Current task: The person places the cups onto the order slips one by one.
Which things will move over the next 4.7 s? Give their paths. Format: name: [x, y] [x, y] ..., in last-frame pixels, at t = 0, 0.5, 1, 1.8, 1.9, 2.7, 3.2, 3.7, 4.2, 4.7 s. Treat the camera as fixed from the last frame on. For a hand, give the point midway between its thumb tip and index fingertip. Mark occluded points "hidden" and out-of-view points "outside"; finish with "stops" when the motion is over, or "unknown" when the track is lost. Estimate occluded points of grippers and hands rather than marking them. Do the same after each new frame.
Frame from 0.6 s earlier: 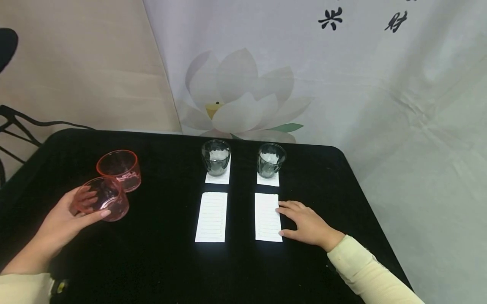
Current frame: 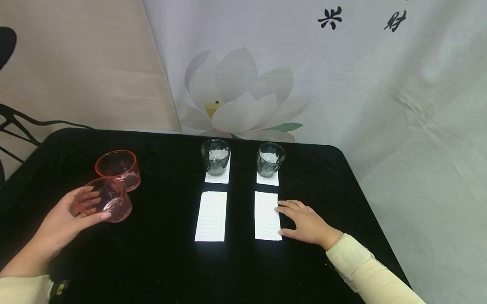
pink translucent cup: [106, 199] [122, 199] [144, 196] [179, 195] [183, 194] [213, 193] [232, 195] [245, 198] [256, 198] [262, 200]
left hand: [98, 198] [113, 198] [135, 196] [172, 195] [176, 195] [206, 194] [225, 196] [239, 197] [249, 198] [256, 199]

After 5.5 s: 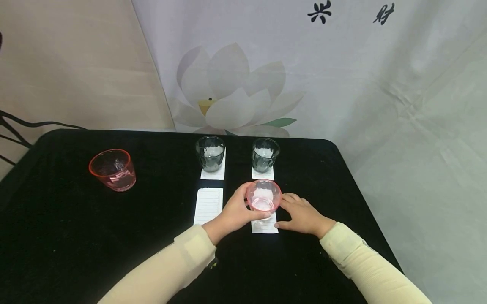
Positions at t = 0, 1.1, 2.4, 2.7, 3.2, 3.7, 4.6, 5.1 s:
left hand: [258, 198] [262, 198] [234, 188] [216, 183] [184, 175] [154, 172] [99, 167] [88, 169]
right hand: [269, 212] [269, 211] [288, 193] [291, 187] [286, 180] [270, 178] [239, 184] [228, 188]

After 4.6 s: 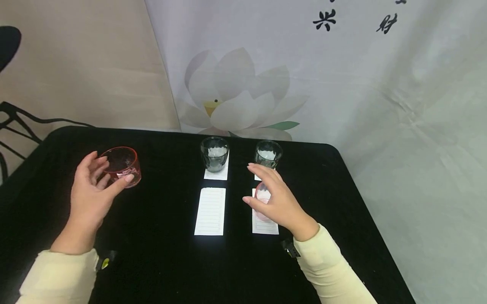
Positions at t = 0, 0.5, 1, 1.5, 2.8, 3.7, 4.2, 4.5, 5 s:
left hand: [108, 162] [97, 165] [99, 166] [103, 164] [109, 164] [112, 165] [113, 165] stops
right hand: [242, 183] [231, 187] [221, 195] [212, 203] [213, 212] stops

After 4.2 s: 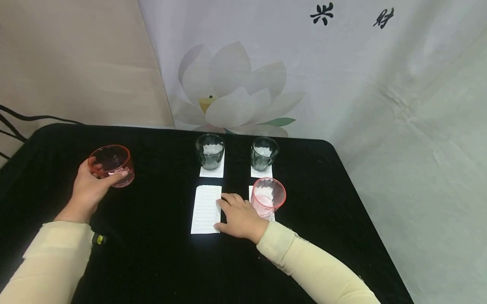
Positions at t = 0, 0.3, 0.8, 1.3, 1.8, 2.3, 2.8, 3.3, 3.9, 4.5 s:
pink translucent cup: [113, 165] [112, 166] [115, 162] [120, 159] [129, 158] [139, 159] [150, 162] [165, 169] [177, 177] [188, 185]
left hand: [104, 164] [105, 164] [107, 161] [112, 156] [122, 157] [130, 158] [141, 162] [156, 167] [171, 177] [180, 185]

